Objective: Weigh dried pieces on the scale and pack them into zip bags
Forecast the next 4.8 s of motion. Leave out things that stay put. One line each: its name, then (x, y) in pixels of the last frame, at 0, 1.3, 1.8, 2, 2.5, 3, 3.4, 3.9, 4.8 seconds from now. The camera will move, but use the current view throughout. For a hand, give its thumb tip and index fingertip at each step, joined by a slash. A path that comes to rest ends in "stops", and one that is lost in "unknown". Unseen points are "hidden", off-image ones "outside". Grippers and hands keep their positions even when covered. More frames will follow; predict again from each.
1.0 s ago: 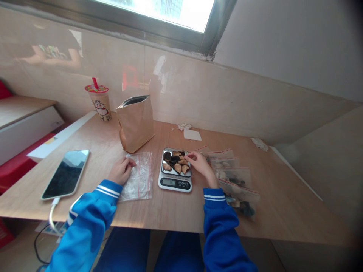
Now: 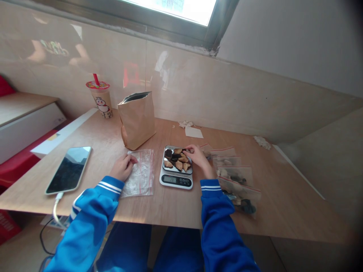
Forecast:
clear zip bag with red seal: (138, 173) (138, 173) (138, 173) (138, 173) (138, 173) (138, 173) (138, 173) (131, 175) (141, 156)
small dark dried peel piece: (183, 150) (195, 173) (196, 167) (192, 155) hidden hidden hidden hidden hidden
left hand: (132, 162)/(136, 163) (132, 163)/(136, 164) (132, 162)/(136, 164) (132, 162)/(136, 164) (136, 163)/(137, 164) (140, 166)/(137, 166) (136, 167)/(130, 171) (135, 171)/(131, 179) (134, 148)/(135, 157)
right hand: (184, 151)/(185, 150) (197, 173)/(197, 170) (198, 166)/(199, 166) (194, 156)/(193, 154) (203, 162)/(199, 160) (207, 167)/(205, 158) (192, 182)/(188, 177) (147, 181)/(146, 178) (196, 170)/(196, 164)

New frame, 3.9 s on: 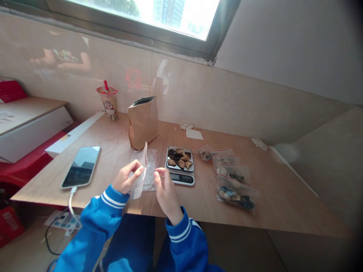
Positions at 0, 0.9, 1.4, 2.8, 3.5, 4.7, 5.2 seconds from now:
clear zip bag with red seal: (140, 171) (149, 153) (152, 158) (154, 161) (153, 159) stops
bunch of dried peel pieces: (180, 159) (180, 159) (178, 159) (165, 154) (160, 153) (174, 155) (180, 148)
left hand: (144, 167)/(139, 174) (142, 146)/(143, 154) (147, 149)/(149, 154) (151, 152)/(153, 157) (146, 151)/(152, 150) stops
right hand: (155, 175)/(153, 173) (198, 167)/(198, 162) (178, 160)/(183, 152) (163, 151)/(161, 150) (159, 150)/(155, 145) (170, 155)/(172, 149) (175, 147)/(179, 140)

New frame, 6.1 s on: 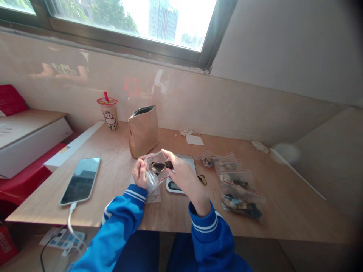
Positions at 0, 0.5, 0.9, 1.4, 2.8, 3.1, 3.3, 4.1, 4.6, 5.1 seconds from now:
clear zip bag with red seal: (154, 170) (152, 167) (151, 167) (151, 167) (153, 169) (166, 175) (176, 168) (186, 150) (157, 155) (147, 177)
bunch of dried peel pieces: (159, 166) (154, 166) (154, 166) (154, 164) (155, 167) (165, 167) (173, 166) (187, 160) (187, 160) (183, 159)
curved dried peel strip: (202, 180) (202, 180) (202, 180) (201, 173) (214, 178) stops
left hand: (143, 162)/(147, 170) (142, 157)/(149, 156) (143, 156)/(150, 156) (142, 157)/(146, 162) (141, 158)/(147, 163) (166, 165)/(166, 168) (166, 159)/(168, 156) (187, 143)/(185, 143) (151, 146)/(153, 145) (143, 161)/(144, 160)
right hand: (169, 167)/(160, 150) (162, 162)/(155, 149) (161, 156)/(154, 143) (201, 172)/(195, 165) (184, 167)/(179, 164) unknown

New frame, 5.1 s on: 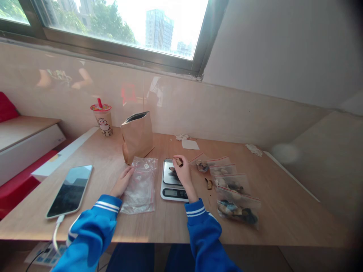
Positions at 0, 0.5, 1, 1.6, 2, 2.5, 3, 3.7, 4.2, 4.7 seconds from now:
bunch of dried peel pieces: (178, 164) (175, 163) (181, 168) (178, 171) (178, 171) (178, 171) (178, 170) (174, 170) (176, 172) (177, 171)
right hand: (175, 160)/(175, 158) (172, 160)/(170, 156) (183, 162)/(182, 154) (187, 159)/(185, 156) (195, 160)/(195, 161) (184, 162)/(184, 160) (176, 165)/(176, 160) (166, 166)/(165, 164) (175, 162)/(174, 161) (203, 179)/(199, 177)

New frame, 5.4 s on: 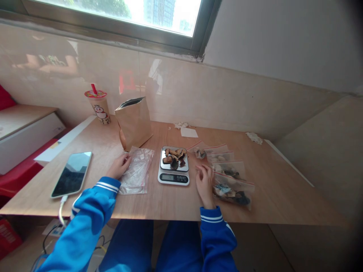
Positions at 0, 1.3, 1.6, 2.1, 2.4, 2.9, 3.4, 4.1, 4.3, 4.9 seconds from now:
clear zip bag with red seal: (137, 170) (137, 170) (137, 170) (137, 170) (137, 170) (137, 170) (137, 170) (136, 167) (137, 168) (152, 161)
curved dried peel strip: (205, 170) (205, 170) (205, 170) (201, 166) (187, 156) hidden hidden hidden hidden hidden
left hand: (133, 159)/(132, 159) (133, 158)/(134, 158) (133, 158)/(134, 158) (133, 158)/(133, 158) (132, 158)/(133, 158) (133, 158)/(133, 158) (131, 158)/(132, 157) (127, 156)/(119, 145) (143, 171)/(144, 163) (142, 155)/(144, 155)
right hand: (199, 172)/(196, 167) (187, 161)/(183, 157) (194, 160)/(190, 153) (202, 167)/(199, 163) (188, 156)/(189, 153) (205, 172)/(200, 172) (203, 173)/(198, 173) (199, 167)/(194, 163) (202, 168)/(197, 166) (162, 162)/(161, 170)

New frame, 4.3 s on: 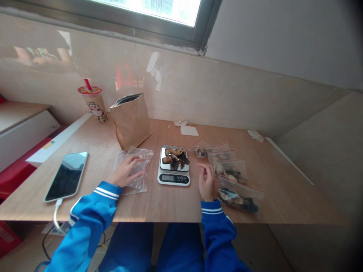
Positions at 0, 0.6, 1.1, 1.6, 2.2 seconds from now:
clear zip bag with red seal: (135, 169) (152, 163) (151, 154) stops
bunch of dried peel pieces: (175, 158) (175, 158) (175, 158) (174, 158) (174, 148)
left hand: (142, 171)/(143, 162) (141, 157)/(142, 156) (140, 150)/(141, 151) stops
right hand: (203, 168)/(198, 165) (161, 163)/(161, 172) (181, 156)/(181, 146) (179, 156)/(178, 153) (179, 142)/(178, 145)

